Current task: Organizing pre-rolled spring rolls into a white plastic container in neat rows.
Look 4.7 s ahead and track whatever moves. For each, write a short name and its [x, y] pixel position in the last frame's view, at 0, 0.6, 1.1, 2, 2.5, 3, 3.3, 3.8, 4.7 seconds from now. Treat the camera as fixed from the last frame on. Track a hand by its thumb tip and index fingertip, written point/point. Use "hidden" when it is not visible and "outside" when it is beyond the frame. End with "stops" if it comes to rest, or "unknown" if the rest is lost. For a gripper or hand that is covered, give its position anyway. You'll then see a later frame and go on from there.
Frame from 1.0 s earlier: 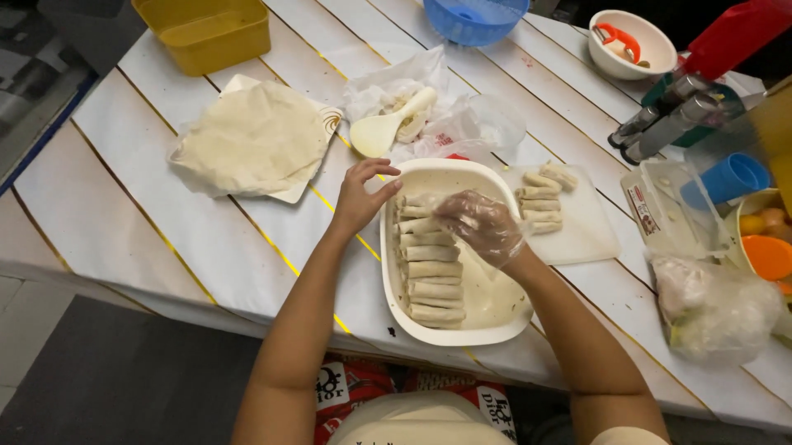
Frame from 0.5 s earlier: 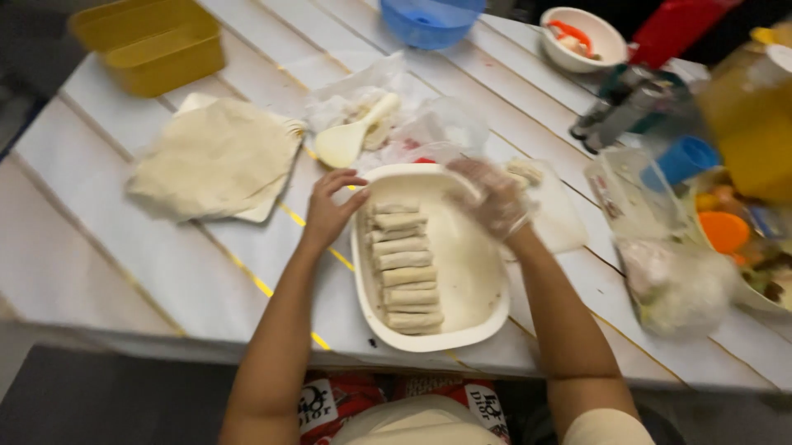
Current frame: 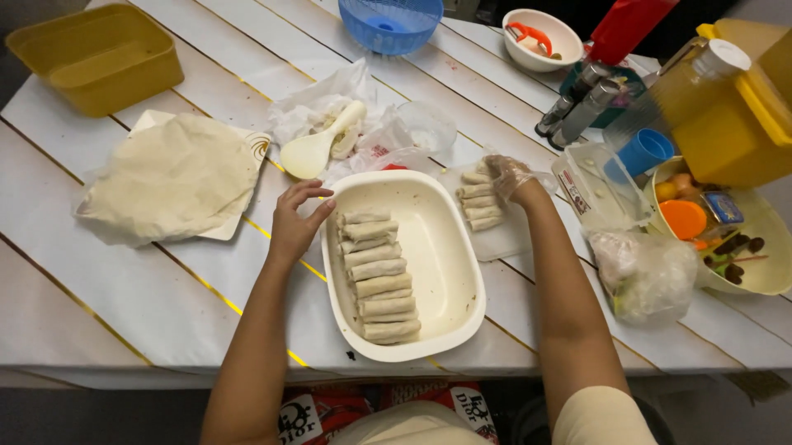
spring roll: [494, 168] [500, 179] [525, 178] [362, 248] [368, 246] stops
spring roll: [476, 178] [476, 178] [476, 178] [476, 178] [505, 190] [495, 174] [377, 285] stops
left hand: [335, 204]/[331, 195] [331, 205]/[326, 197] [330, 205]/[324, 196] [329, 205]/[326, 196] [348, 223]/[349, 209] [351, 227]/[353, 216] [343, 220]/[346, 209] [340, 216]/[343, 207] [344, 210]/[342, 201]
right hand: [495, 182]/[488, 161] [495, 190]/[499, 174] [523, 187]/[528, 169] [372, 269]/[359, 253] [505, 189]/[505, 171] [498, 190]/[500, 170] [391, 288]/[391, 280] [480, 219]/[475, 208] [481, 240]/[495, 227]

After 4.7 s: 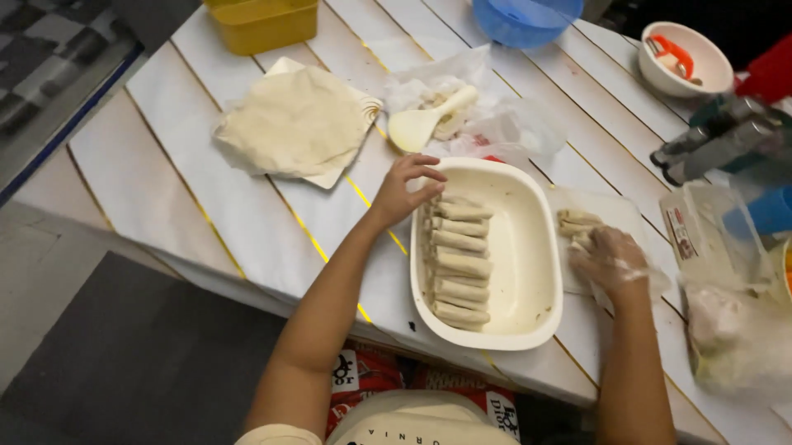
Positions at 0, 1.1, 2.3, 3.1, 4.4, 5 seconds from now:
pair of spring rolls: [582, 244] [453, 288] [465, 291] stops
spring roll: [578, 218] [578, 218] [578, 218] [590, 223] [470, 181] [469, 200]
right hand: [568, 254]/[586, 246] [454, 302]/[455, 287] [589, 250]/[582, 211] [584, 242]/[588, 224] [473, 203]/[468, 181] [468, 262]/[465, 238]

